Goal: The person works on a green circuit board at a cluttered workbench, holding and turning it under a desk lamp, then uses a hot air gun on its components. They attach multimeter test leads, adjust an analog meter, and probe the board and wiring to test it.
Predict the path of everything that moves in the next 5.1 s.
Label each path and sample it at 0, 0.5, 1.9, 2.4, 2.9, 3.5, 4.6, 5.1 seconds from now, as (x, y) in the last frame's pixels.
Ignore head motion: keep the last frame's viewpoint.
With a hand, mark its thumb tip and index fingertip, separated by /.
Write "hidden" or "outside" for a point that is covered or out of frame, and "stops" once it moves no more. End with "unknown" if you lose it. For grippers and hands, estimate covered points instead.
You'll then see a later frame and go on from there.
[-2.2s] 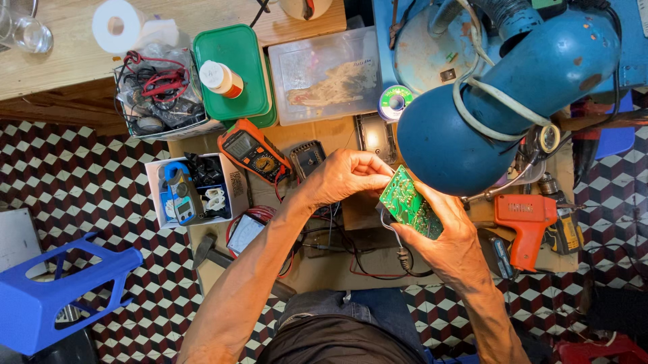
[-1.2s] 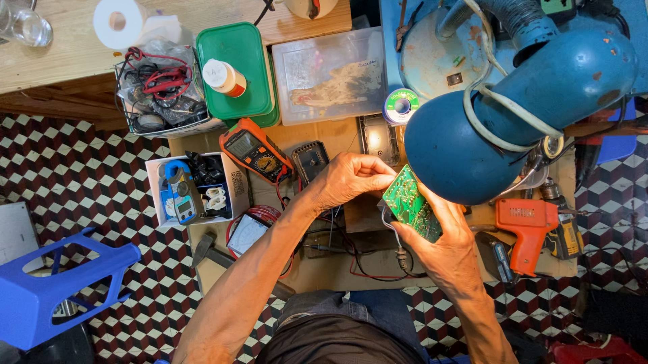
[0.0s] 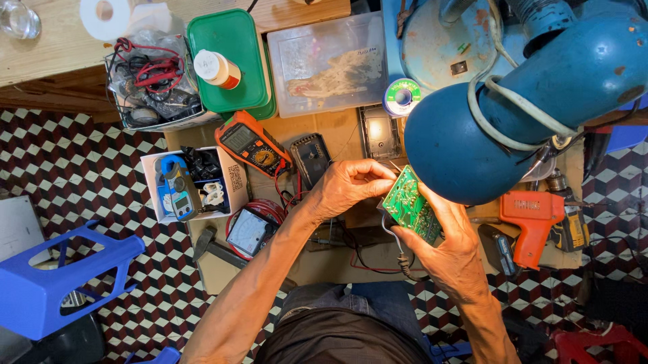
green circuit board: (410, 205) (402, 214) (421, 218) (426, 220) (424, 219) (423, 219) (397, 219) (385, 223)
left hand: (389, 185)/(398, 180) (377, 195)/(384, 190) (409, 209)/(410, 200) (409, 213)/(409, 209) (409, 210)/(409, 207) (409, 208)/(408, 207) (386, 206)/(390, 199) (363, 206)/(374, 203)
right hand: (395, 233)/(420, 181) (392, 239)/(412, 192) (424, 248)/(437, 197) (425, 250)/(437, 201) (424, 250)/(436, 201) (424, 250)/(435, 201) (396, 250)/(413, 198) (379, 250)/(394, 203)

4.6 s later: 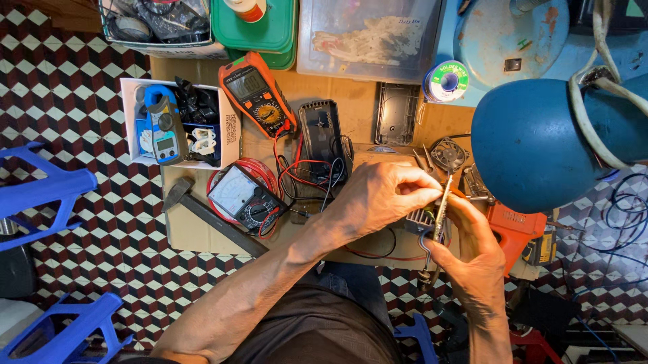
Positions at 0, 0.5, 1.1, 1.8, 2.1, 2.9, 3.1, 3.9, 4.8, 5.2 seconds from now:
green circuit board: (435, 212) (418, 212) (407, 211) (399, 208) (398, 207) (407, 199) (408, 196) (405, 195) (431, 209) (439, 211)
left hand: (435, 196)/(435, 190) (403, 191)/(410, 190) (391, 193)/(396, 192) (386, 190)/(392, 193) (383, 192)/(388, 194) (423, 183)/(420, 185) (426, 182)/(424, 182) (433, 179)/(438, 182) (454, 178)/(457, 192) (464, 192)/(463, 193)
right hand: (423, 244)/(452, 193) (406, 241)/(436, 194) (400, 237)/(427, 197) (398, 236)/(422, 196) (401, 237)/(423, 196) (424, 235)/(459, 196) (434, 235)/(472, 196) (444, 233)/(483, 194) (457, 244)/(499, 197) (464, 252)/(497, 203)

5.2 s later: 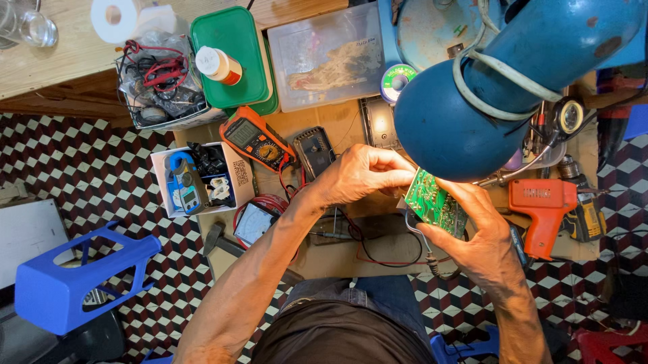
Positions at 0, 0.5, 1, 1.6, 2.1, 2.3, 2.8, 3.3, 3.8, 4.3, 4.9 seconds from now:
green circuit board: (433, 202) (423, 198) (411, 202) (403, 199) stops
left hand: (408, 176)/(413, 178) (363, 167)/(369, 169) (349, 207)/(360, 210) (374, 282)/(379, 270) (374, 291)/(378, 279) (371, 303)/(380, 287) (370, 281)/(383, 272) (379, 295)/(390, 288) (427, 307)/(433, 297) (483, 295)/(478, 281) (460, 293)/(452, 279)
right hand: (421, 230)/(438, 179) (402, 231)/(426, 185) (393, 231)/(402, 209) (393, 286)/(392, 274) (394, 287)/(392, 279) (402, 280)/(393, 275) (411, 287)/(398, 276) (409, 303)/(400, 295) (457, 313)/(445, 304) (576, 253)/(607, 242) (562, 257)/(615, 241)

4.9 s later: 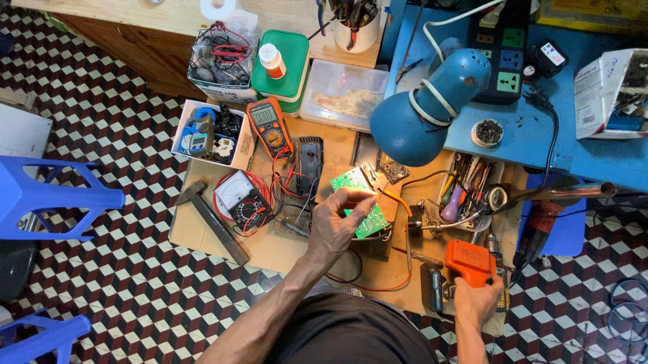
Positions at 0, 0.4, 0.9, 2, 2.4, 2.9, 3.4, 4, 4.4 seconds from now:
orange soldering gun: (470, 264) (512, 286) (448, 241) (431, 235) stops
left hand: (370, 203)/(368, 198) (357, 172)/(362, 173) (349, 177)/(351, 183) (350, 176)/(353, 174) (349, 176)/(351, 174) (348, 173)/(349, 173) (347, 177)/(351, 175) (341, 177)/(344, 181) (343, 177)/(345, 179)
right hand: (458, 279)/(496, 277) (464, 282)/(468, 261) (389, 241)/(394, 228) (374, 234)/(381, 227) (371, 232)/(377, 225) (372, 232)/(379, 226) (372, 232)/(380, 224) (368, 235)/(374, 227) (368, 232)/(373, 225)

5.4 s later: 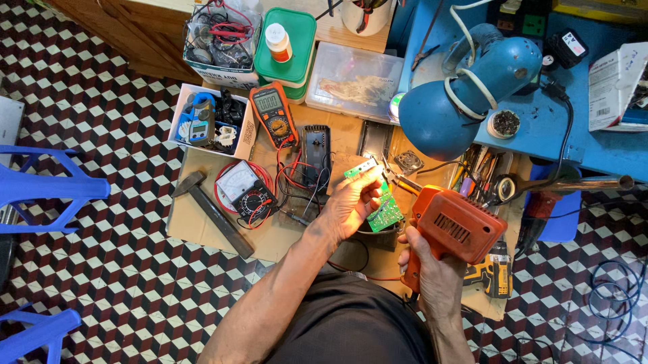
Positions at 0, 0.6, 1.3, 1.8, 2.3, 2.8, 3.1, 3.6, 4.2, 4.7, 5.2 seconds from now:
orange soldering gun: (456, 229) (454, 227) (455, 227) (488, 267) (489, 289) (483, 281) (461, 258) (435, 241) (438, 245) (464, 278) (469, 255)
left hand: (374, 173)/(376, 173) (377, 169)/(378, 167) (377, 172)/(377, 172) (368, 168)/(373, 173) (410, 199)/(410, 193) (398, 181)/(397, 176) (373, 157)/(377, 156) (367, 166)/(368, 164) (380, 165)/(380, 145) (352, 155)/(356, 155) (320, 160)/(324, 163)
right hand: (413, 231)/(415, 222) (410, 229)/(414, 220) (409, 228)/(411, 221) (473, 271)/(499, 260) (492, 304)/(525, 302) (501, 284)/(498, 267) (423, 245)/(425, 236) (391, 214)/(393, 210) (394, 219)/(400, 213) (449, 278)/(473, 286) (456, 258)/(484, 262)

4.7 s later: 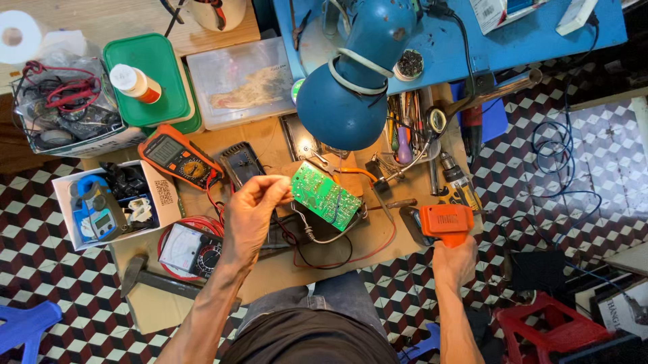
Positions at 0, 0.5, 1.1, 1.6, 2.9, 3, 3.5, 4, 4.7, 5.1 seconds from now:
green circuit board: (325, 196) (325, 196) (316, 187) (355, 188) (352, 184) (352, 184) (315, 182) (318, 191) stops
orange soldering gun: (447, 221) (441, 196) stops
black multimeter test probe: (266, 251) (266, 251) (266, 251) (266, 251) (266, 251) (266, 251) (266, 251) (266, 251) (253, 256) (266, 274)
left hand: (281, 186)/(287, 181) (249, 211)/(257, 207) (242, 195)/(251, 184) (303, 170)/(307, 156) (320, 140)/(322, 137) (318, 141)/(321, 137) (211, 181)/(213, 177) (186, 239)/(185, 230) outside (182, 351)/(189, 340)
right hand: (436, 238)/(459, 234) (433, 215)/(458, 205) (293, 218)/(303, 172) (367, 180)/(344, 170) (362, 163)/(338, 155) (362, 163)/(339, 155) (294, 200)/(307, 161) (419, 238)/(425, 234) (254, 290)/(243, 272) (256, 297)/(252, 290)

